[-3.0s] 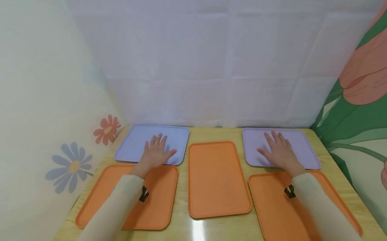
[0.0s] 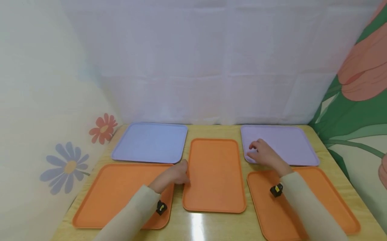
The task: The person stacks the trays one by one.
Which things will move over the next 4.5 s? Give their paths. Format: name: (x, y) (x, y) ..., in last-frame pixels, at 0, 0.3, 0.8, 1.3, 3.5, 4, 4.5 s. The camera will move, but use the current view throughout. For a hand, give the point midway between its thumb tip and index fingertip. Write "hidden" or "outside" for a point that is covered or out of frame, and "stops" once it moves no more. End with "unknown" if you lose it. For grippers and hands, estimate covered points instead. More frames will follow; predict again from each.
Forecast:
orange plastic tray: (293, 206) (293, 206) (293, 206) (293, 206) hidden (295, 189) (278, 181)
right hand: (236, 152) (248, 152) (268, 156) (289, 160) unknown

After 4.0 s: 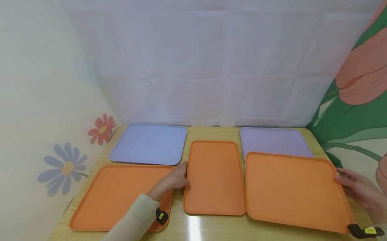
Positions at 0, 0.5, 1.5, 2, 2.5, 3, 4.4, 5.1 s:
orange plastic tray: (296, 191) (274, 180) (230, 158) (223, 153) (219, 150) (215, 153) (217, 166) (216, 171)
left hand: (176, 170) (176, 170) (183, 167) (180, 154) (176, 146) (172, 145) (176, 149) (178, 152)

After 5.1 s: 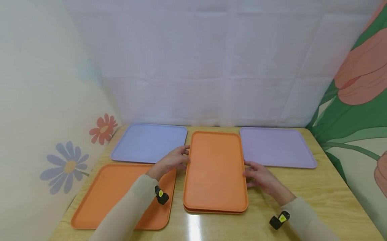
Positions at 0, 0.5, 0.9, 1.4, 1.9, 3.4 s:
left hand: (178, 152) (179, 154) (178, 156) (178, 161) (177, 164) (178, 165)
right hand: (230, 166) (229, 166) (228, 168) (228, 169) (228, 169) (288, 150)

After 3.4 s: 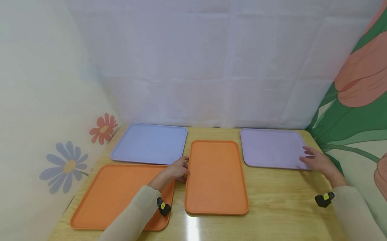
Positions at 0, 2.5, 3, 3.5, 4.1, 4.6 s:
lilac plastic tray: (278, 149) hidden hidden (270, 147) (250, 146) (236, 145)
left hand: (178, 166) (178, 166) (178, 165) (178, 165) (185, 157) (187, 150)

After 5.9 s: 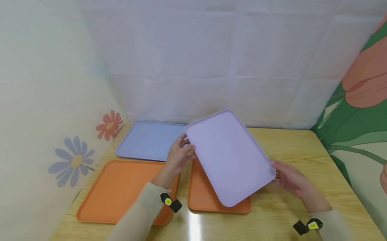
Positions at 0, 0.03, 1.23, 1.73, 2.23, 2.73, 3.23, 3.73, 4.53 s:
lilac plastic tray: (229, 156) (230, 157) (223, 164) (221, 167) (220, 168) (219, 171) stops
left hand: (180, 139) (181, 139) (185, 137) (185, 140) (184, 141) (183, 145) (180, 143) (160, 139) (116, 151)
right hand: (254, 163) (253, 162) (237, 170) (236, 173) (234, 175) stops

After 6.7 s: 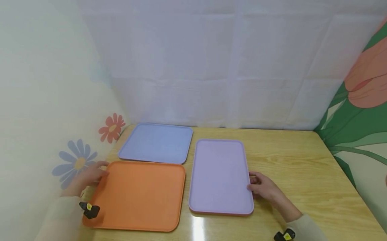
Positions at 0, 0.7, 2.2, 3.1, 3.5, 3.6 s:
orange plastic tray: (137, 195) (138, 182) (186, 153) (209, 150) (213, 152) (214, 153)
left hand: (99, 168) (92, 159) (136, 152) (159, 157) (164, 160) (166, 161)
right hand: (234, 179) (235, 179) (224, 163) (228, 151) (230, 152) (232, 152)

